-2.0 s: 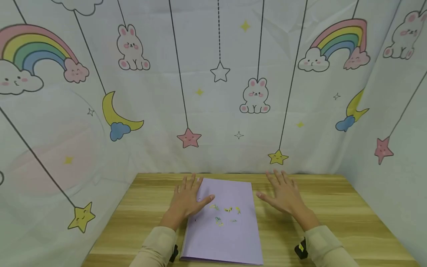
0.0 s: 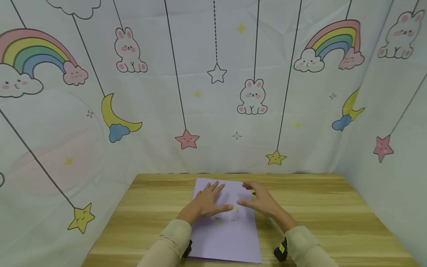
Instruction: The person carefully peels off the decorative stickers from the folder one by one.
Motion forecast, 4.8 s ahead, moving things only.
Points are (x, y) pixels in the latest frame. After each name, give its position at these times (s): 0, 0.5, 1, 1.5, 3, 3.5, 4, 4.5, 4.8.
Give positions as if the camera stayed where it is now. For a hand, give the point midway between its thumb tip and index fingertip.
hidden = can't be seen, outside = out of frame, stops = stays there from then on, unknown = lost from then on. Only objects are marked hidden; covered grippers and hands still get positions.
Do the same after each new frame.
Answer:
left hand: (225, 193) (225, 201) (225, 204) stops
right hand: (236, 191) (232, 196) (232, 205) (232, 207) stops

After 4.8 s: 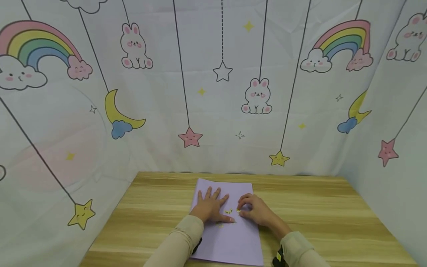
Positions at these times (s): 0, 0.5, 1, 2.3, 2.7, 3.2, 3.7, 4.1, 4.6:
small yellow sticker: (238, 211) (239, 211) (240, 211) (247, 205) (259, 198) (269, 195) (278, 193) (281, 192) (279, 197)
right hand: (235, 210) (236, 211) (236, 210) (245, 203) (256, 196) (266, 194) (274, 192) (277, 191) (276, 196)

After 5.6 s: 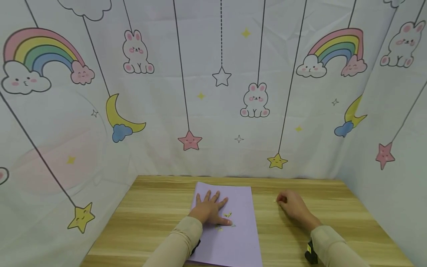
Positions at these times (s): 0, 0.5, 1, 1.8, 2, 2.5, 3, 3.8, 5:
right hand: (273, 201) (274, 201) (275, 197) (266, 192) (264, 194) (261, 195) (253, 197) (238, 201) (228, 211)

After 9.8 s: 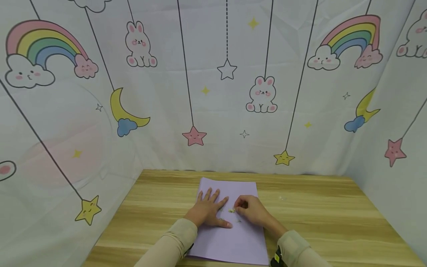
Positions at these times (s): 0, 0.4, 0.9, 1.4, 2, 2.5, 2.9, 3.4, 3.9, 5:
yellow patterned sticker: (232, 211) (233, 209) (237, 207) (244, 206) (257, 202) (268, 201) (274, 199) (283, 198) (291, 197) (296, 197)
right hand: (232, 206) (232, 206) (236, 204) (244, 202) (258, 199) (267, 198) (273, 197) (282, 194) (289, 194) (293, 195)

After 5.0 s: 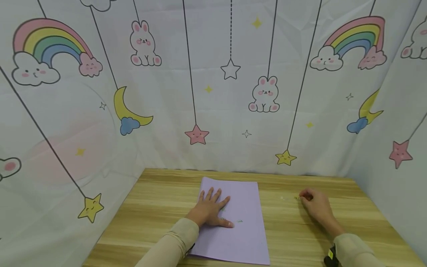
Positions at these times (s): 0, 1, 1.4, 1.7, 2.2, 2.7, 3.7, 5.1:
right hand: (295, 196) (293, 198) (292, 201) (292, 200) (291, 200) (292, 200) (288, 192) (268, 194)

